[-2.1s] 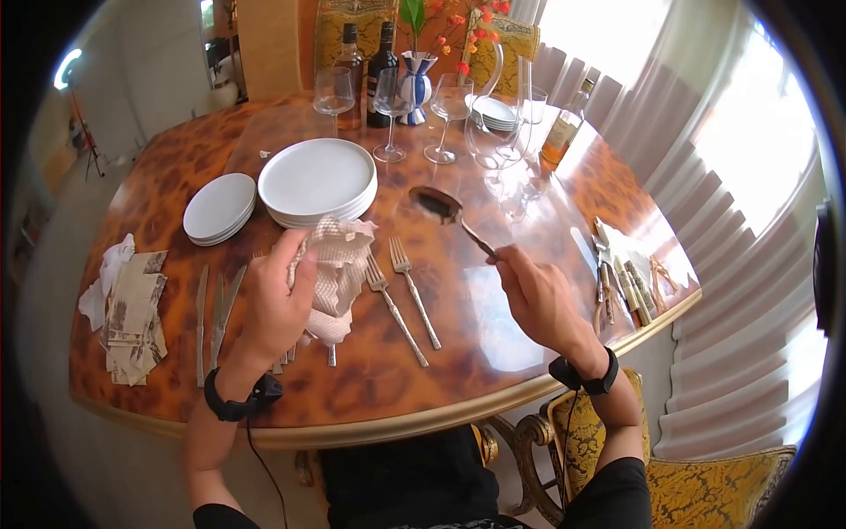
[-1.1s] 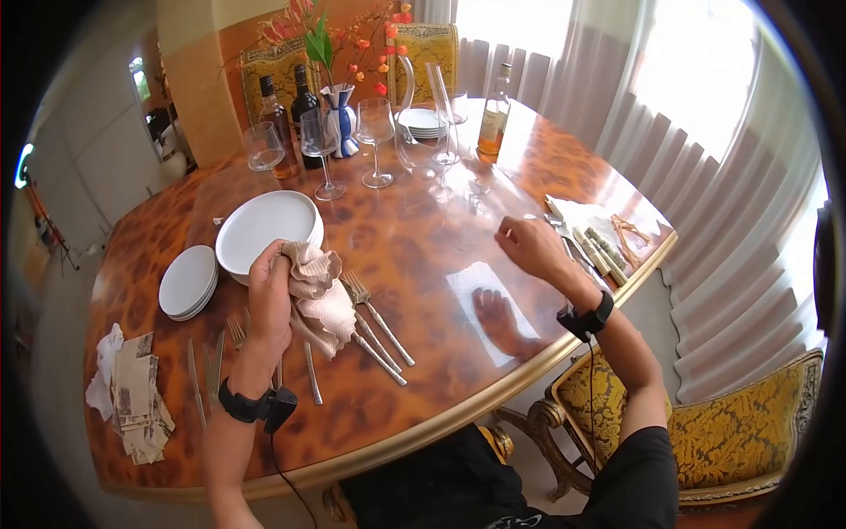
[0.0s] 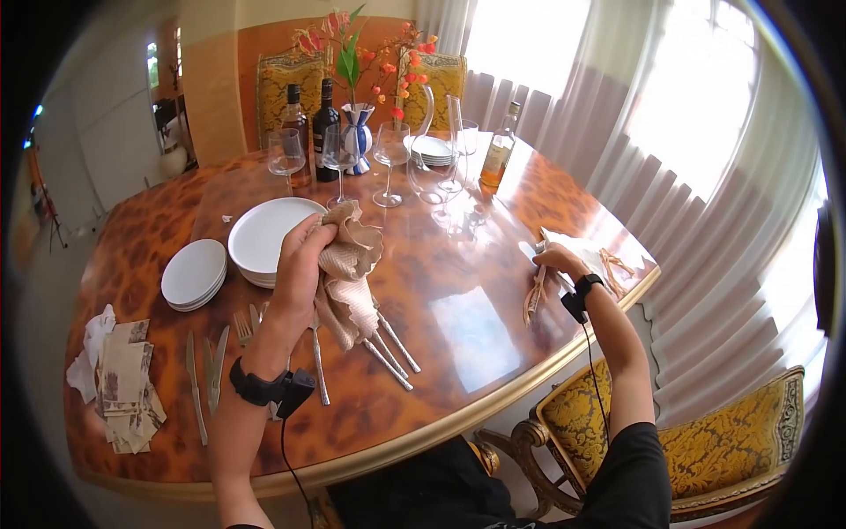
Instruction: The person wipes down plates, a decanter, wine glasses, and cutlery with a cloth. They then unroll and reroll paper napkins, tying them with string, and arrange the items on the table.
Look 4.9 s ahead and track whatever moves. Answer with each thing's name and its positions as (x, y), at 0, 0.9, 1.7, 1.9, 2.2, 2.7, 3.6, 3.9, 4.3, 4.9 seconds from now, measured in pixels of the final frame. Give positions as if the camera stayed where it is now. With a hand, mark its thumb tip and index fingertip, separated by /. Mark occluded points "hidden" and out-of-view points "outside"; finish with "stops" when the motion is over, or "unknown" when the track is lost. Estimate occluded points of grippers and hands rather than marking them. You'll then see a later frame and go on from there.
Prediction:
beige cloth: (348, 271) (324, 236) (355, 359) (321, 351) (340, 328) (369, 362) (394, 346) (400, 344) (418, 351) (338, 346)
silver fork: hidden (321, 265) (365, 330) (374, 343) (365, 324) (381, 295) (399, 306) (409, 316) (420, 297) (480, 254)
left hand: (330, 225)/(350, 216) (265, 214)/(306, 203) (291, 298)/(300, 358) (249, 296)/(268, 352) (295, 282)/(323, 279) (367, 310)/(387, 321) (399, 337)/(398, 312) (400, 344)/(396, 336) (400, 296)/(430, 309) (351, 359)/(341, 355)
right hand: (535, 260)/(541, 259) (340, 266)/(348, 287) (379, 366)/(380, 379) (391, 347)/(390, 362) (385, 328)/(380, 343) (389, 321)/(395, 334) (410, 320)/(400, 329) (435, 297)/(424, 308) (438, 294)/(432, 300) (527, 189)/(510, 194)

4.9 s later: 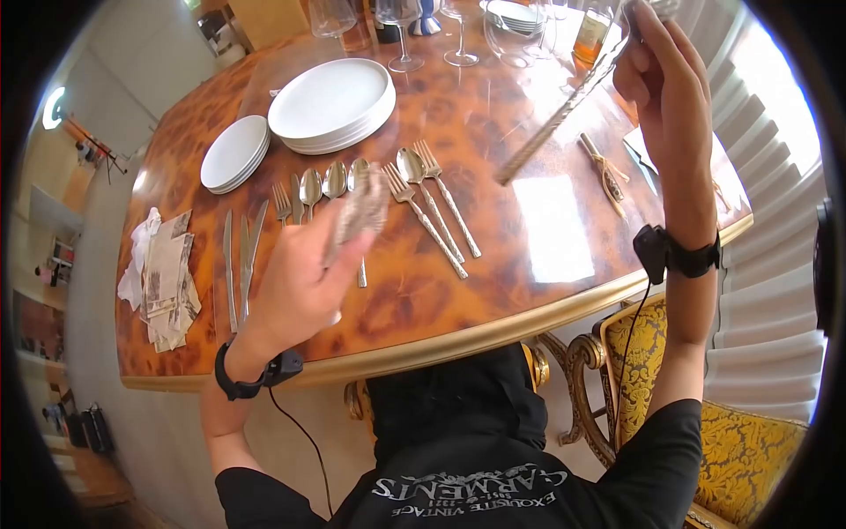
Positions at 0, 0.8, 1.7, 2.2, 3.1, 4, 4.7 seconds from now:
beige cloth: (358, 218) (324, 228) (575, 112) (619, 67) (648, 107) (627, 130) (627, 130)
silver fork: (571, 106) (437, 197) (437, 212) stops
left hand: (372, 238)/(365, 231) (308, 155)/(335, 193) (319, 144)/(359, 138) (234, 149)/(252, 150) (225, 263)/(240, 272) (268, 146)/(264, 136) (291, 127)/(296, 132)
right hand: (641, 28)/(616, 33) (440, 160)/(443, 139) (581, 86)/(574, 80) (629, 42)/(626, 44) (650, 78)/(644, 90) (452, 65)/(459, 77) (390, 91)/(391, 101)

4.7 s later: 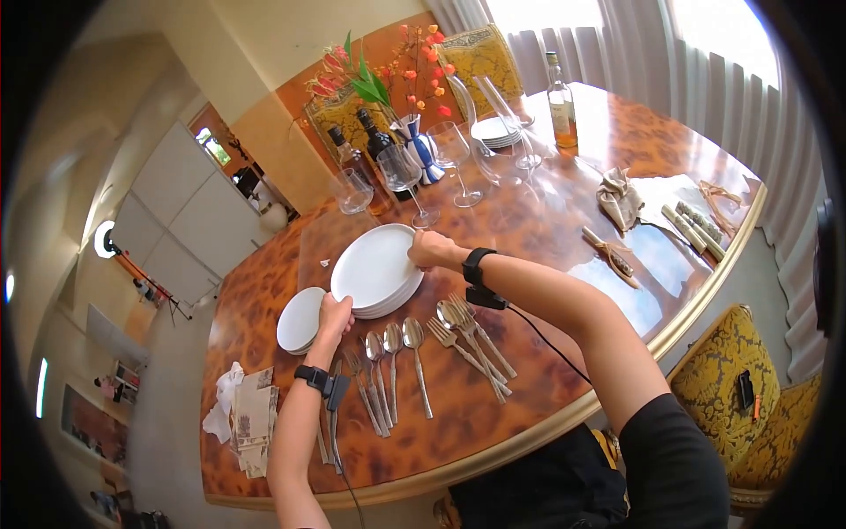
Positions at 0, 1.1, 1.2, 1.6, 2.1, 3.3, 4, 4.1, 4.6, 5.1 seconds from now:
large white plate: (375, 264) (480, 225) (482, 227) (482, 235) (474, 236) (476, 235) (476, 235) (476, 235) (475, 238) (436, 249)
large white plate: hidden (378, 271) (376, 271) (375, 272) (371, 268) (375, 269) (371, 266) (362, 262) (295, 286) (278, 307)
stack of large white plates: (382, 283) (382, 282) (381, 282) (381, 282) (379, 283) (381, 281) (378, 277) (370, 274) (306, 291) (289, 311)
left hand: (347, 298)/(352, 301) (344, 301)/(354, 311) (342, 302)/(353, 311) (339, 300)/(349, 311) (332, 292)/(342, 301) (341, 296)/(348, 301) (346, 289)/(352, 286) (339, 291)/(345, 286) (274, 325)/(281, 316) (255, 350)/(261, 340)
right hand: (417, 253)/(421, 261) (529, 218)/(520, 213) (532, 219)/(524, 215) (529, 223)/(526, 218) (521, 223)/(524, 222) (423, 233)/(428, 236) (412, 240)/(415, 237) (400, 234)/(405, 231) (516, 209)/(530, 209) (487, 232)/(490, 243)

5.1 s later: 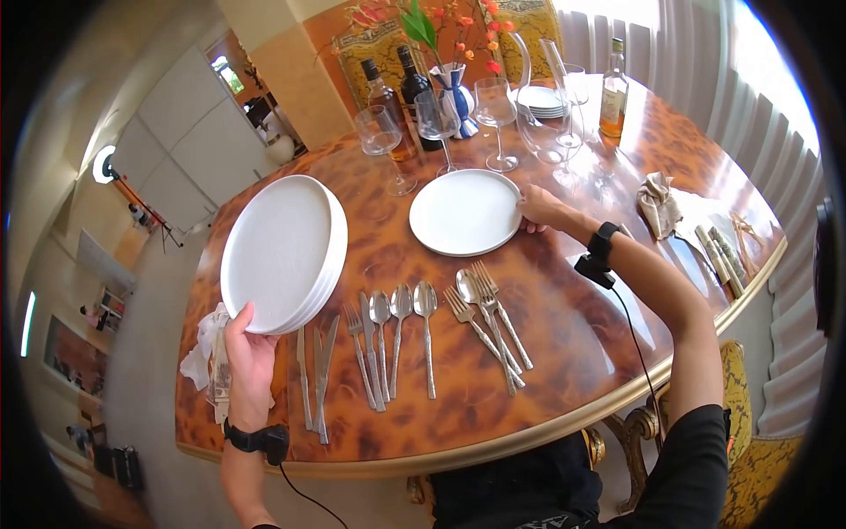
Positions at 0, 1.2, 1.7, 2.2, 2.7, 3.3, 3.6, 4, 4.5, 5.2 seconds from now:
large white plate: (465, 212) (469, 231) (469, 231) (431, 231) (409, 239) (412, 232) stops
large white plate: (278, 253) (482, 206) (554, 193) (603, 186) (567, 194) (537, 190) (536, 190) (537, 193) (532, 197) (659, 264)
stack of large white plates: (291, 259) (491, 221) (554, 209) (599, 198) (568, 208) (537, 207) (534, 206) (539, 209) stops
left hand: (246, 302)/(254, 289) (443, 232)/(446, 226) (489, 195)/(483, 208) (398, 257)/(389, 257) (378, 264)/(370, 263) (392, 284)/(399, 285) (443, 240)/(446, 248) (496, 193)/(486, 202) (482, 199)/(483, 207) (480, 205)/(480, 213)
right hand: (522, 204)/(522, 216) (547, 189)/(536, 195) (602, 208)/(589, 201) (643, 204)/(628, 199) (609, 202)/(598, 199) (583, 191)/(580, 203) (598, 213)/(590, 208) (588, 198)/(593, 217) (590, 199)/(593, 204) (715, 271)/(705, 255)

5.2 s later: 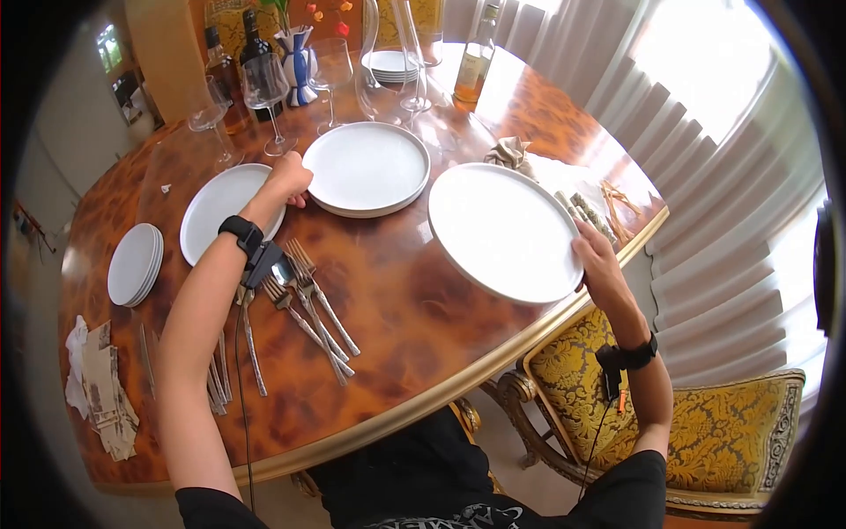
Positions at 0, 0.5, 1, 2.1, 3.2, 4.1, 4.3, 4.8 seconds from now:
beige cloth: (509, 156) (509, 156) (509, 156) (478, 135) (492, 134) stops
large white plate: (505, 231) (453, 304) stops
large white plate: (366, 165) (354, 159) (289, 180) (128, 436) (217, 413) (177, 399) (182, 396) (176, 402)
left hand: (302, 177)/(302, 186) (296, 160)/(299, 166) (202, 209)/(218, 208) (122, 517)/(117, 500) (159, 470)/(158, 445) (129, 460)/(131, 435) stops
right hand: (577, 238)/(564, 222) (529, 293)/(521, 273) (535, 209)/(537, 195) (481, 143)/(490, 136) (433, 162)/(434, 158) (407, 83)/(433, 78) (407, 83)/(430, 79) (392, 79)/(417, 73)

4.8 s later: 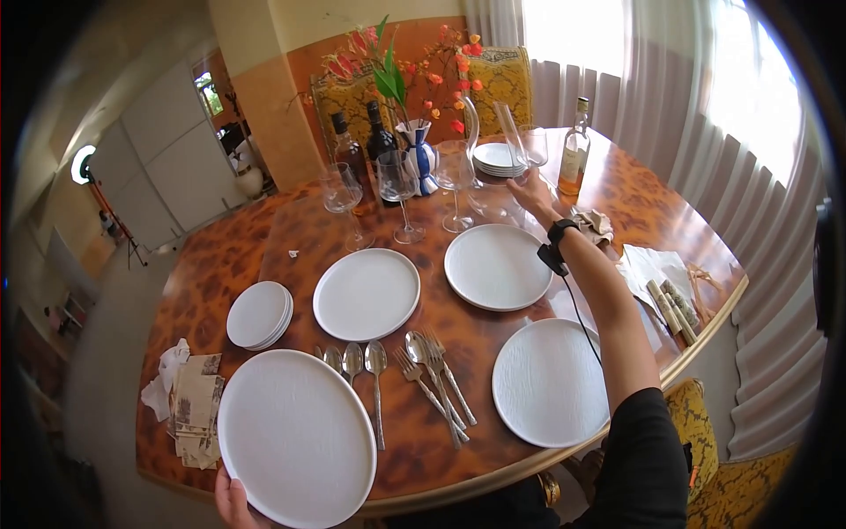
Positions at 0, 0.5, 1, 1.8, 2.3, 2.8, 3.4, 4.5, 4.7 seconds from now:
silver fork: (430, 394) (430, 394) (430, 394) (430, 394) (430, 394) (430, 394) (430, 394) (429, 375) (426, 367)
silver fork: (449, 376) (449, 376) (449, 376) (449, 376) (449, 376) (449, 376) (449, 376) (444, 370) (437, 362)
large white plate: (555, 382) (555, 382) (555, 382) (553, 381) (549, 363) (556, 361) (566, 358) (558, 360) (558, 360)
large white plate: (296, 439) (311, 449) (319, 454) (353, 430) (384, 420) (338, 418) (308, 418) (265, 452) (285, 452)
left hand: (232, 478)/(236, 458) (241, 489)/(241, 464) (247, 496)/(248, 469) (266, 467)/(270, 443) (297, 452)/(303, 429) (263, 459)/(264, 437) (235, 464)/(238, 444) (218, 496)/(218, 476) (232, 493)/(233, 473)
right hand: (508, 180)/(527, 172) (530, 236)/(551, 249) (543, 244)/(547, 257) (599, 343)/(607, 338) (608, 342)/(600, 330) (612, 335)/(604, 320) (612, 333)/(610, 324) (449, 390)/(436, 335) (451, 378)/(438, 334)

